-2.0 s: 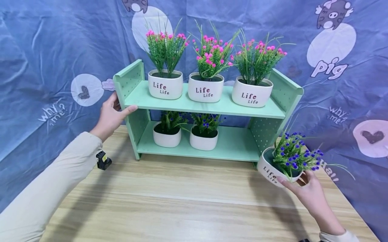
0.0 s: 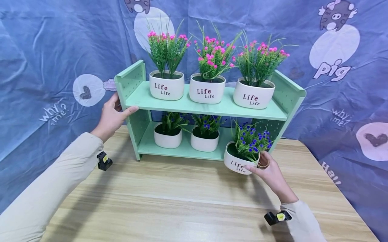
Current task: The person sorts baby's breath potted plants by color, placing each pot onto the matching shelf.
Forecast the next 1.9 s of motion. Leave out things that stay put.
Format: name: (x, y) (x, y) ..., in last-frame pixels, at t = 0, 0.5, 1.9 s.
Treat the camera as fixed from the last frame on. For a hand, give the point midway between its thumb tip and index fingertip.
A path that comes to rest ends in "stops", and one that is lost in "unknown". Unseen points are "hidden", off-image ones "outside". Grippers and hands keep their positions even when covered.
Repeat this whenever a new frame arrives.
white pot with blue flowers: (243, 157) (241, 149) (238, 140)
right hand: (256, 160) (259, 153) (254, 144)

